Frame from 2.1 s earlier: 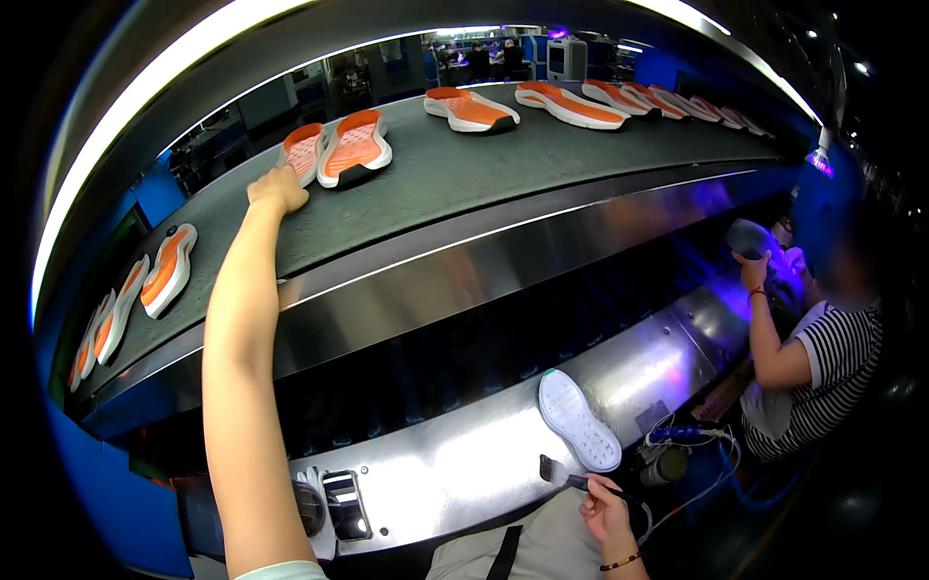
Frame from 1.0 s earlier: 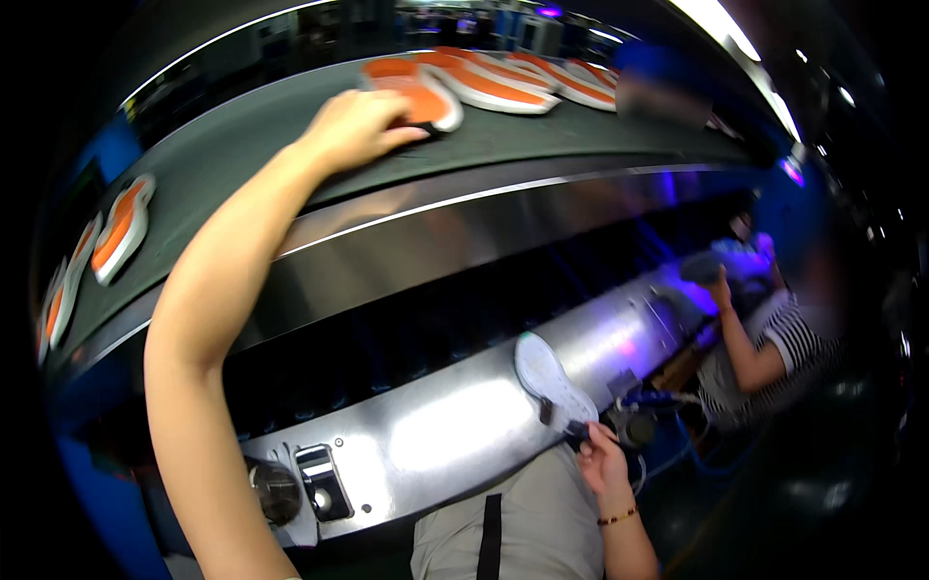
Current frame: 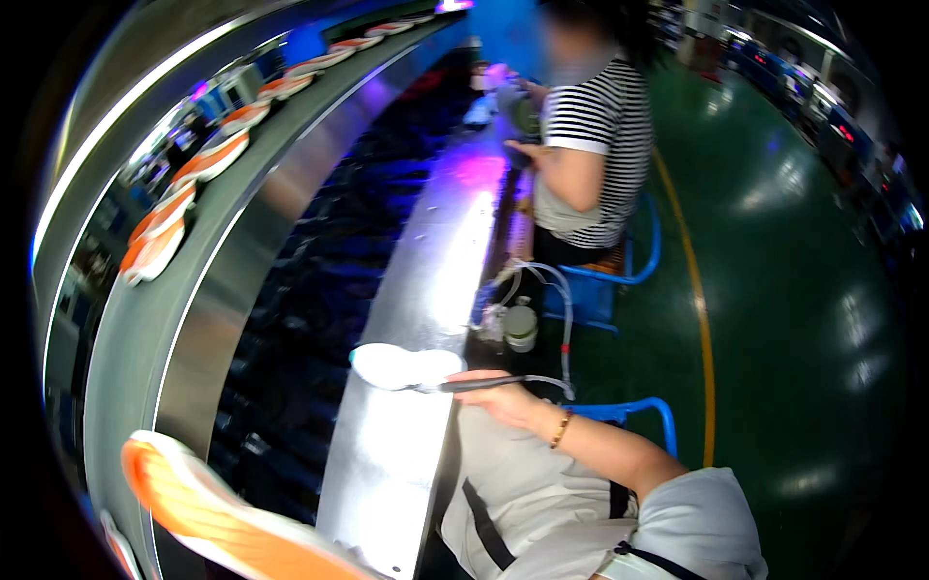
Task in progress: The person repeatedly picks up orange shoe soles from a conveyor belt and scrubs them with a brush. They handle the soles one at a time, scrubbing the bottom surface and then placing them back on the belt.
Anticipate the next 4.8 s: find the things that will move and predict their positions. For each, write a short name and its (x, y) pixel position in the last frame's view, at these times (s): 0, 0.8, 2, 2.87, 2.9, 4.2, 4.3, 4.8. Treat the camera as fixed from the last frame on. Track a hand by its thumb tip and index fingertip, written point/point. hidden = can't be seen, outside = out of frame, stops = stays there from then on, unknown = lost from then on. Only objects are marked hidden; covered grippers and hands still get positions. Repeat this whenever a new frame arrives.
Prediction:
black-handled brush with hose: (457, 386) (461, 409) (356, 434) (381, 496) (370, 483) (467, 489) (455, 468) (423, 473)
orange and white shoe sole: (232, 522) (354, 530) (405, 496) (390, 509) (385, 507) (295, 507) (300, 501) (252, 473)
left hand: (335, 506)/(333, 494) (368, 483)/(376, 465) (338, 514)/(360, 459) (312, 529)/(324, 469) (309, 531)/(321, 470) (253, 553)/(238, 491) (253, 550)/(238, 489) (252, 552)/(252, 476)
right hand: (470, 395)/(455, 377) (464, 417)/(451, 405) (358, 442)/(348, 434) (408, 525)/(389, 522) (400, 516)/(383, 512) (471, 500)/(448, 498) (462, 488)/(443, 485) (432, 474)/(415, 466)

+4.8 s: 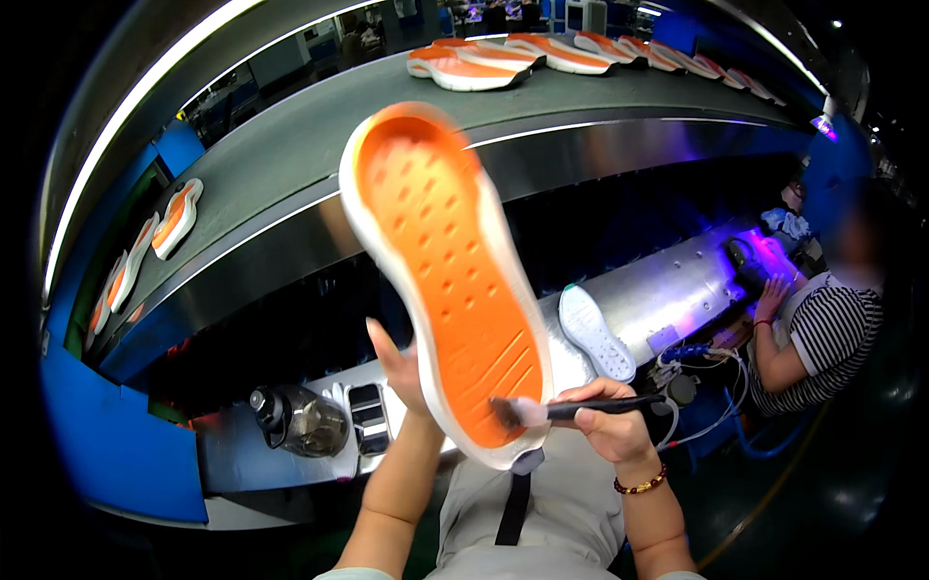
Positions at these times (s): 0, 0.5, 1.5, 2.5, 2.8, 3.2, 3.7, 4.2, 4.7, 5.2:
black-handled brush with hose: (573, 409) (535, 434) (561, 451) (603, 464) (566, 370) (525, 420) (539, 400) (559, 404) (580, 429) (589, 454)
orange and white shoe sole: (450, 283) (475, 294) (547, 371) (480, 394) (517, 391) (501, 387) (516, 395) (489, 363) (459, 349) (450, 337)
left hand: (364, 330)/(446, 285) (395, 369)/(451, 323) (478, 352)/(524, 358) (403, 361)/(448, 359) (460, 355)/(523, 352) (445, 357)/(504, 345) (442, 362)/(508, 344) (406, 345)/(461, 313) (372, 335)/(419, 292) (357, 328)/(399, 289)
right hand: (580, 415)/(574, 400) (542, 443)/(540, 424) (562, 461)/(554, 451) (598, 470)/(589, 455) (566, 373)/(563, 363) (519, 412)/(518, 401) (529, 403)/(522, 388) (557, 419)/(550, 404) (573, 452)/(567, 436) (576, 465)/(567, 447)

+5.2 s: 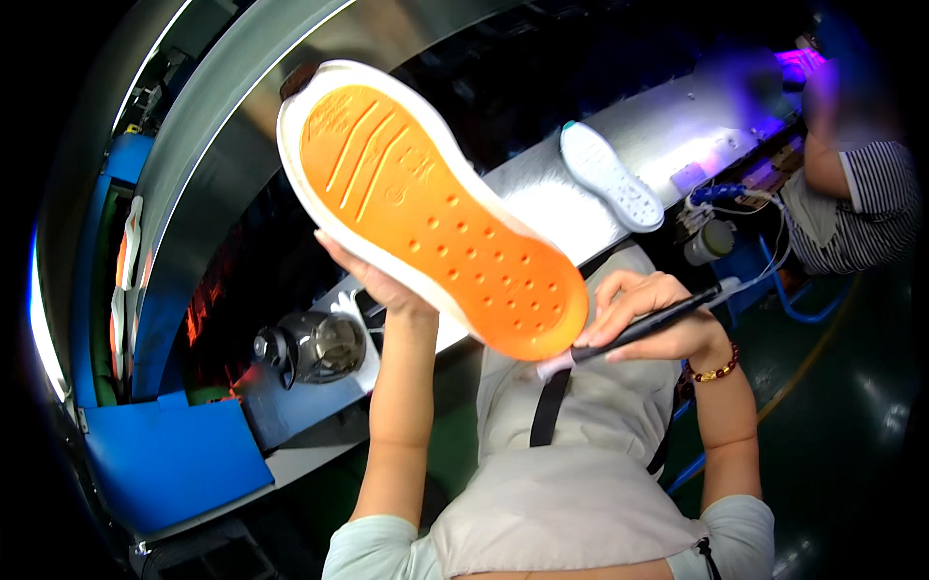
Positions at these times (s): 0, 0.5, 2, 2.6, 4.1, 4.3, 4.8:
black-handled brush with hose: (617, 338) (581, 297) (571, 341) (600, 345) (594, 285) (647, 226) (634, 230)
orange and white shoe sole: (430, 215) (421, 231) (531, 249) (531, 321) (487, 291) (280, 218) (140, 204)
left hand: (319, 242)/(358, 180) (324, 258)/(365, 197) (386, 209)/(469, 173) (422, 210)/(492, 193) (436, 249)/(480, 213) (236, 285)/(280, 202) (121, 226)/(143, 189)
right hand: (603, 351)/(589, 331) (574, 314)/(566, 298) (582, 364)/(569, 354) (610, 356)/(594, 352) (605, 278)/(599, 261) (664, 237)/(655, 219) (648, 230)/(642, 221)

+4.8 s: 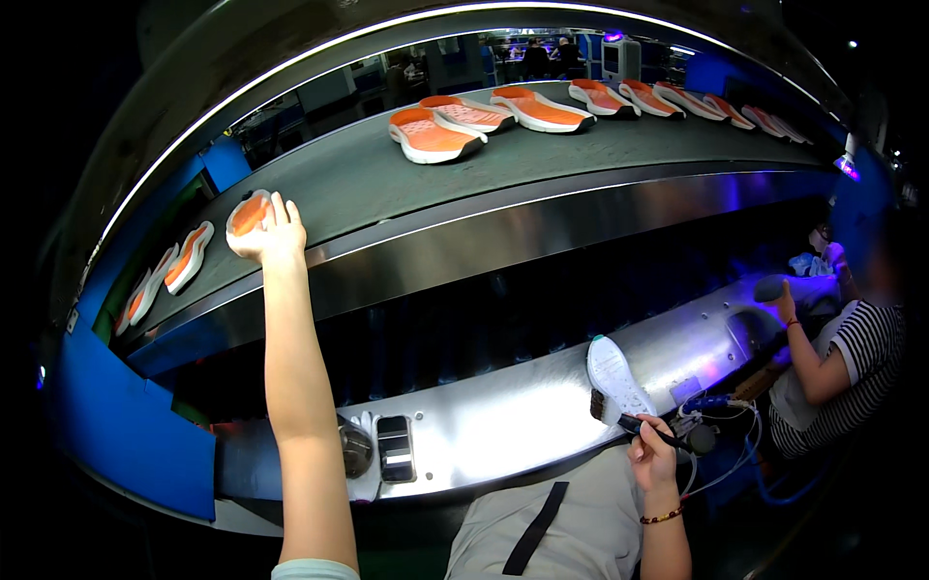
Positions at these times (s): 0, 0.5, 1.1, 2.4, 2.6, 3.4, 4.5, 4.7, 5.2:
black-handled brush with hose: (633, 423) (631, 424) (628, 434) (645, 419) (654, 420) (569, 393) (562, 477) (571, 458) (600, 466)
orange and white shoe sole: (434, 138) (420, 132) (464, 120) (496, 290) (471, 394) (541, 450) (513, 432) (503, 413) (480, 390)
orange and white shoe sole: (469, 115) (469, 115) (518, 105) (571, 116) (571, 116) hidden hidden hidden hidden
orange and white shoe sole: (541, 110) (541, 110) (577, 110) (632, 124) (632, 124) hidden hidden hidden hidden
left hand: (230, 225)/(257, 212) (474, 157)/(463, 137) (459, 148)/(472, 139) (444, 395)/(464, 349) (409, 442)/(481, 399) (479, 418)/(535, 402) (439, 397)/(497, 370) (432, 385)/(478, 357) (404, 360)/(451, 328)
right hand: (644, 424)/(641, 417) (642, 425)/(640, 419) (640, 436)/(638, 430) (651, 423)/(650, 413) (659, 428)/(663, 415) (564, 397)/(562, 386) (563, 479)/(560, 465) (573, 473)/(571, 458) (595, 491)/(593, 476)

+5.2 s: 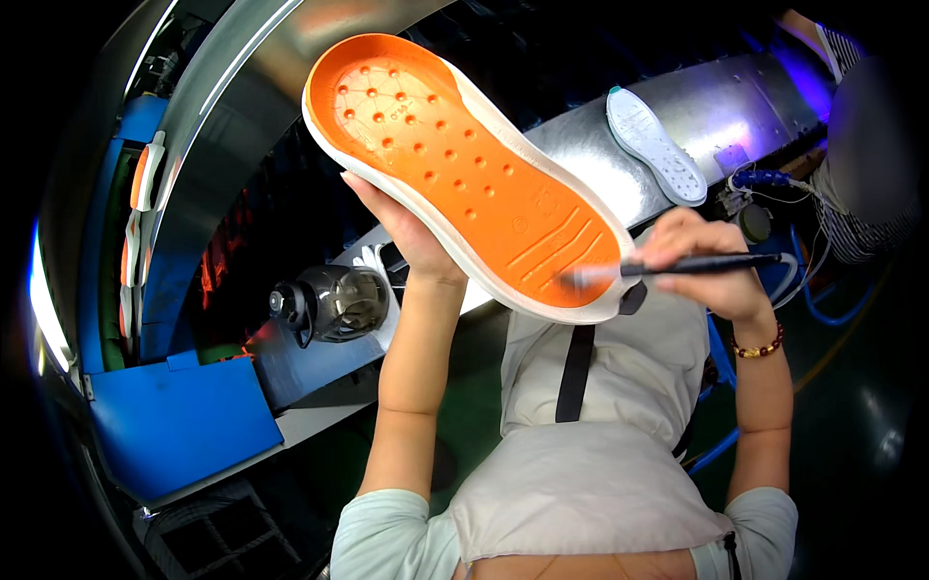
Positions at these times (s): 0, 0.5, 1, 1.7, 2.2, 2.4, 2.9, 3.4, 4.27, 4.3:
black-handled brush with hose: (653, 268) (631, 251) (619, 270) (615, 293) (640, 338) (641, 327) (665, 283) (633, 214) (619, 182) (611, 211)
orange and white shoe sole: (467, 181) (490, 125) (492, 129) (534, 130) (601, 240) (605, 269) (579, 258) (566, 233) (579, 246) (578, 246)
left hand: (345, 182)/(400, 116) (354, 238)/(453, 129) (387, 220)/(460, 141) (415, 210)/(468, 146) (526, 207)/(570, 208) (544, 231)/(573, 241) (479, 236)/(522, 233) (491, 180)/(574, 167) (485, 204)/(596, 182) (479, 203)/(582, 175)
right hand: (651, 306)/(646, 285) (653, 269)/(645, 242) (627, 307)/(629, 281) (619, 311)/(610, 294) (634, 345)/(622, 339) (646, 338)/(633, 333) (667, 306)/(659, 297) (633, 219)/(629, 201) (616, 192)/(610, 169) (612, 225)/(605, 201)

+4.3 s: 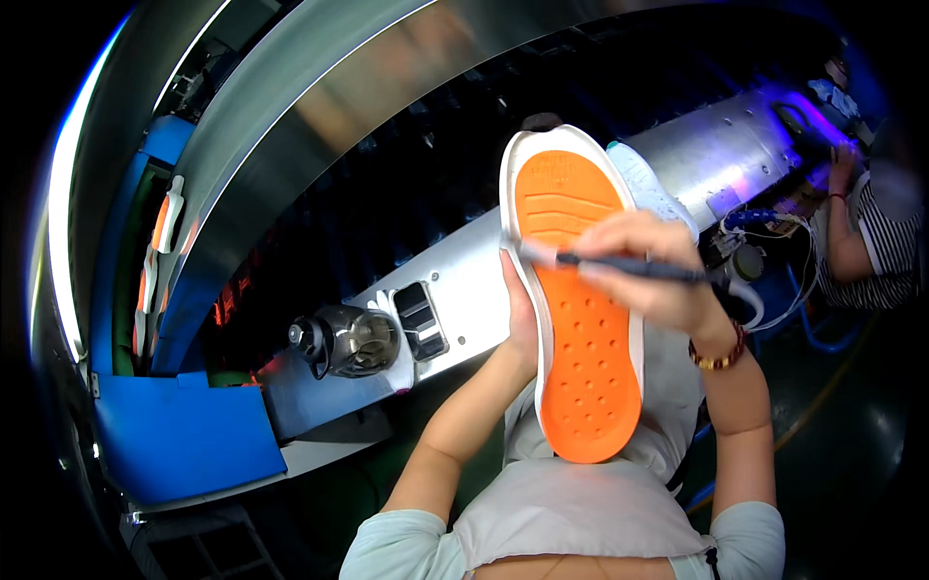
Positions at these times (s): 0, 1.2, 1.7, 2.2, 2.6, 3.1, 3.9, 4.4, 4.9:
black-handled brush with hose: (602, 262) (630, 351) (617, 367) (625, 378) (660, 377) (658, 341) (637, 265) (604, 320) (638, 266)
orange and white shoe sole: (576, 293) (461, 233) (552, 226) (592, 316) (575, 336) (558, 321) (547, 277) (528, 264) (166, 162)
left hand: (487, 254)/(580, 228) (362, 257)/(433, 160) (466, 264)/(536, 236) (579, 283)/(596, 290) (563, 301)/(575, 308) (485, 294)/(516, 301) (488, 276)/(520, 276) (486, 261)/(518, 256) (192, 189)/(210, 138)
right hand: (604, 274)/(597, 254) (637, 357)/(628, 338) (625, 384)/(616, 362) (641, 391)/(631, 386) (664, 383)/(651, 377) (672, 350)/(661, 342) (637, 273)/(627, 260) (627, 318)/(609, 302) (695, 254)/(655, 251)

